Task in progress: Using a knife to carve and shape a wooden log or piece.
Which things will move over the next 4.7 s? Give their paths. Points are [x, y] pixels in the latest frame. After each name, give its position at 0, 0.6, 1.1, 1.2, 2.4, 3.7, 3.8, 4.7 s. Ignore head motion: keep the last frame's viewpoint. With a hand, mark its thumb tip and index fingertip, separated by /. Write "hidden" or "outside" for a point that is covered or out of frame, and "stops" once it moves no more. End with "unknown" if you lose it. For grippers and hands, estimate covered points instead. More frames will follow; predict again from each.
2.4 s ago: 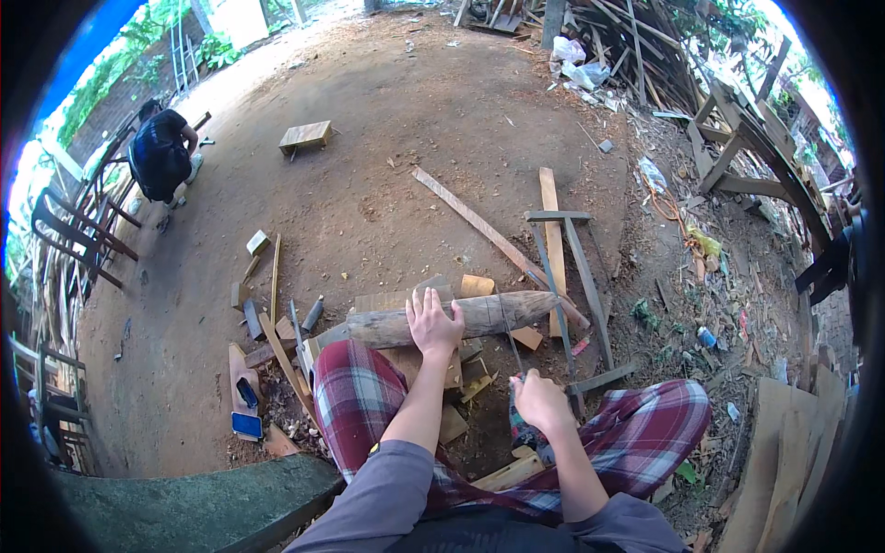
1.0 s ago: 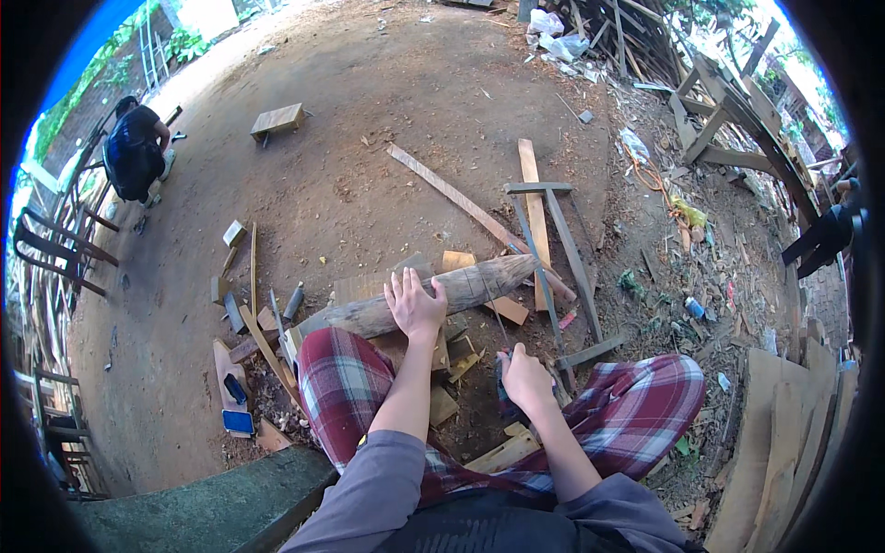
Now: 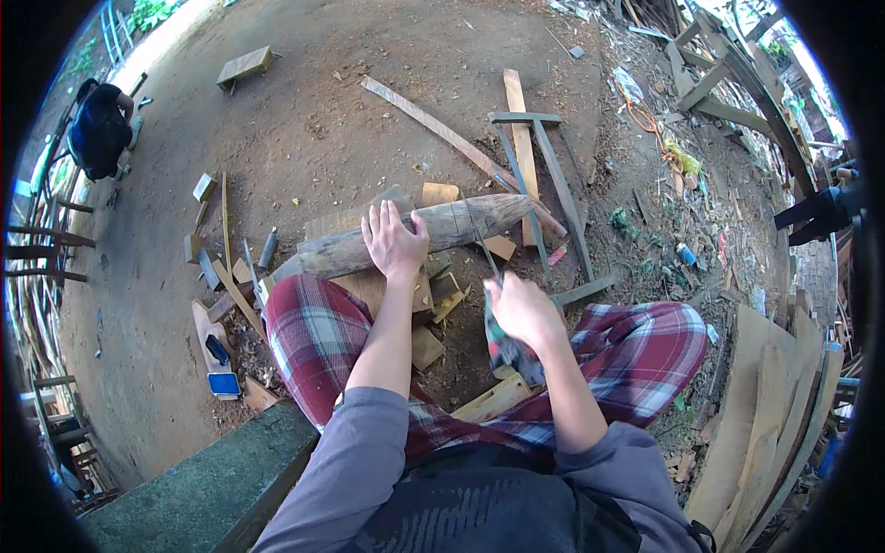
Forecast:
saw blade with cloth-wrapped handle: [501, 290] [507, 290] [483, 244] [487, 257] [519, 289] [488, 241] [496, 262] [501, 277]
left hand: [412, 216]/[385, 202] [416, 214]/[403, 200] [420, 212]/[405, 205] [417, 214]/[401, 206] [419, 215]/[395, 208] stops
right hand: [491, 283]/[508, 293] [501, 292]/[517, 301] [476, 233]/[490, 241] [483, 254]/[498, 260] [513, 291]/[532, 297] [481, 234]/[496, 240] [490, 258]/[508, 262] [495, 278]/[511, 283]

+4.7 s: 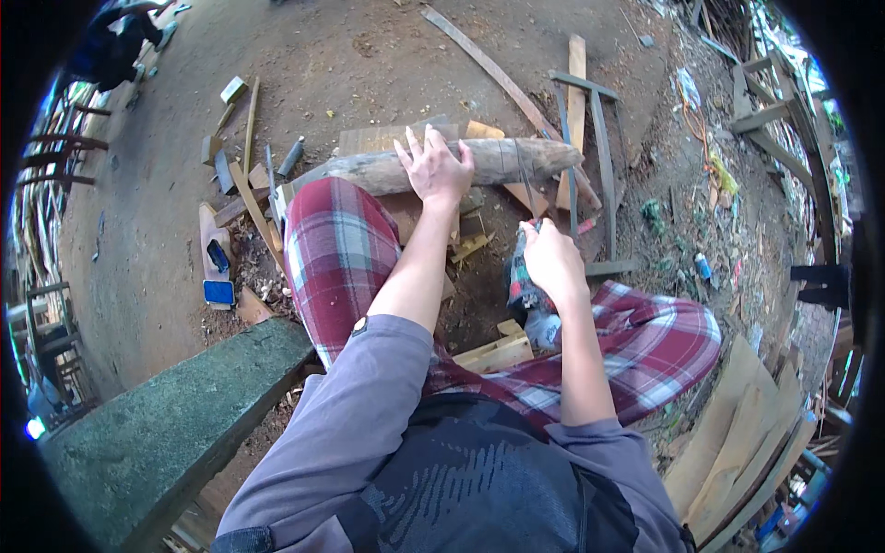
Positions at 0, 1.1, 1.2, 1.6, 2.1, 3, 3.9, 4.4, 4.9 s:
saw blade with cloth-wrapped handle: [534, 228] [518, 225] [521, 234] [529, 225] [517, 191] [524, 212] [533, 229] [533, 229] [516, 196]
left hand: [459, 145]/[433, 133] [453, 140]/[419, 131] [473, 139]/[439, 130] [460, 136]/[428, 127] [479, 145]/[445, 131] [467, 144]/[431, 129] stops
right hand: [529, 228]/[542, 237] [506, 189]/[516, 202] [506, 199]/[508, 207] [526, 225]/[541, 230] [516, 180]/[521, 192] [522, 207]/[529, 222] [532, 227]/[535, 240] [528, 235]/[533, 247] [517, 197]/[516, 197]

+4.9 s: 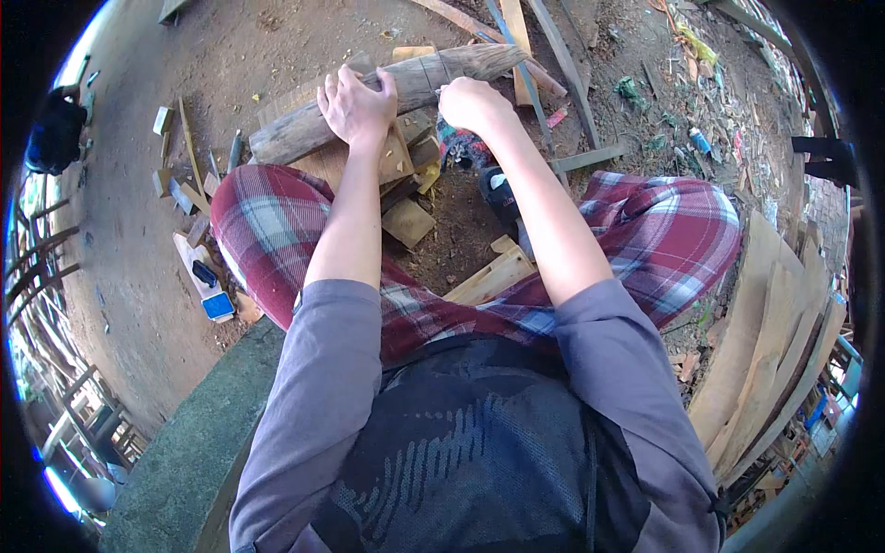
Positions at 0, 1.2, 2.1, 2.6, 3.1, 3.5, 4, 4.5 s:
saw blade with cloth-wrapped handle: [454, 105] [486, 151] [462, 128] [458, 102] [489, 151] [465, 122] [485, 143] [460, 111]
right hand: [453, 105]/[455, 106] [488, 164]/[505, 157] [465, 139]/[474, 119] [457, 105]/[463, 84] [498, 162]/[500, 137] [467, 130]/[473, 110] [489, 150]/[491, 126] [464, 115]/[465, 90]

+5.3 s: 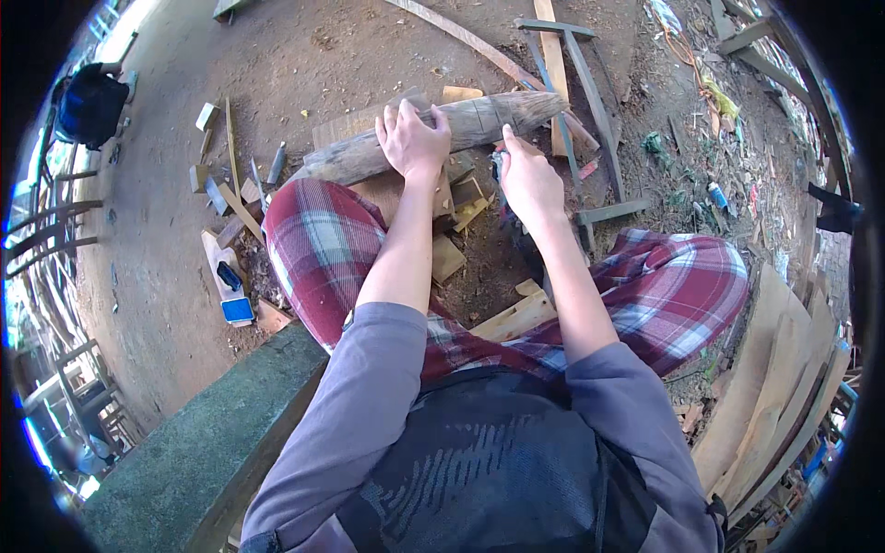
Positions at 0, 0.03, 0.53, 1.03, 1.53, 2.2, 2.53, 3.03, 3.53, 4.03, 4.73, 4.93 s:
saw blade with cloth-wrapped handle: [503, 152] [503, 155] [507, 159] [523, 193] [503, 151] [507, 151] [512, 174] [507, 160] [520, 186] [516, 177] [510, 162] [521, 186]
right hand: [506, 161]/[510, 130] [507, 162]/[511, 132] [511, 170]/[513, 139] [528, 212]/[531, 174] [509, 157]/[506, 123] [516, 159]/[510, 128] [522, 188]/[519, 153] [516, 172]/[513, 138] [523, 204]/[523, 166] [521, 190]/[521, 156] [513, 169]/[513, 137] [524, 201]/[522, 166]

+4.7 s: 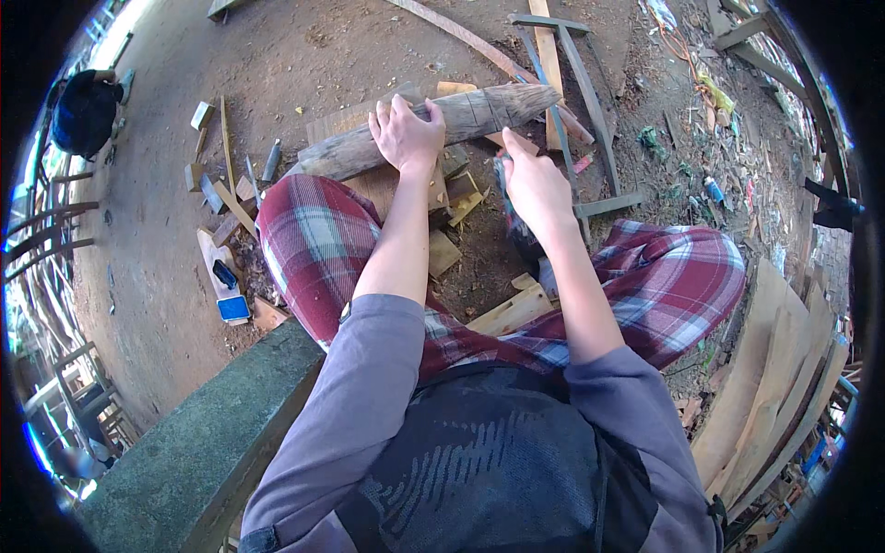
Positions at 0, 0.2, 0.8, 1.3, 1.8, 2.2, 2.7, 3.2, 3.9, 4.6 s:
saw blade with cloth-wrapped handle: [505, 155] [516, 178] [505, 157] [495, 135] [504, 156] [496, 137] [515, 178] [506, 157] [500, 155] [494, 145]
right hand: [508, 161]/[507, 130] [520, 193]/[517, 158] [509, 166]/[509, 135] [500, 139]/[497, 109] [513, 165]/[511, 132] [501, 140]/[497, 109] [517, 192]/[518, 156] [509, 173]/[516, 128] [508, 166]/[508, 126] [499, 147]/[497, 113]

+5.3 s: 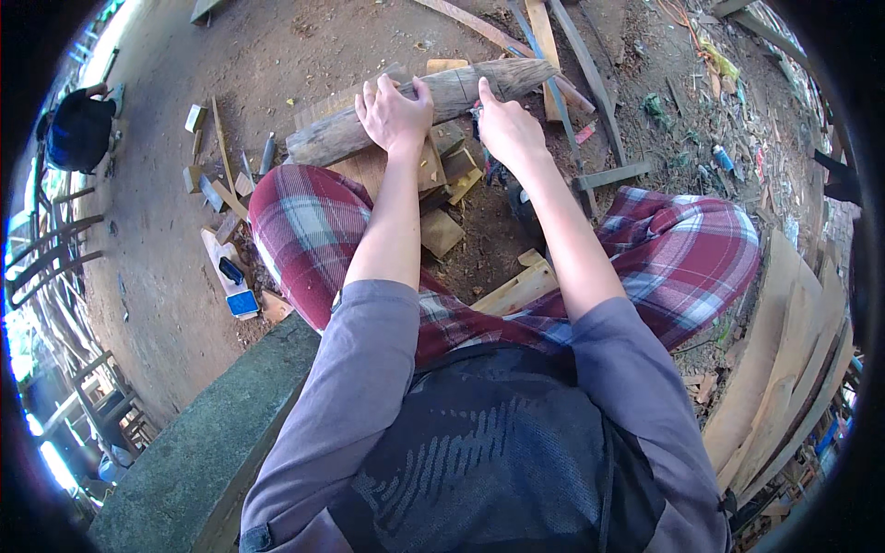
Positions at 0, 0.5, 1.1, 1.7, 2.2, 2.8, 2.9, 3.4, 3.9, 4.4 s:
saw blade with cloth-wrapped handle: [483, 111] [495, 138] [508, 161] [502, 150] [487, 112] [487, 110] [487, 111] [525, 144] [498, 127] [527, 87]
right hand: [493, 116]/[488, 81] [507, 157]/[504, 113] [523, 186]/[515, 136] [510, 168]/[508, 124] [493, 119]/[492, 85] [493, 117]/[489, 81] [495, 118]/[492, 84] [530, 152]/[534, 118] [508, 138]/[520, 129] [537, 82]/[545, 85]

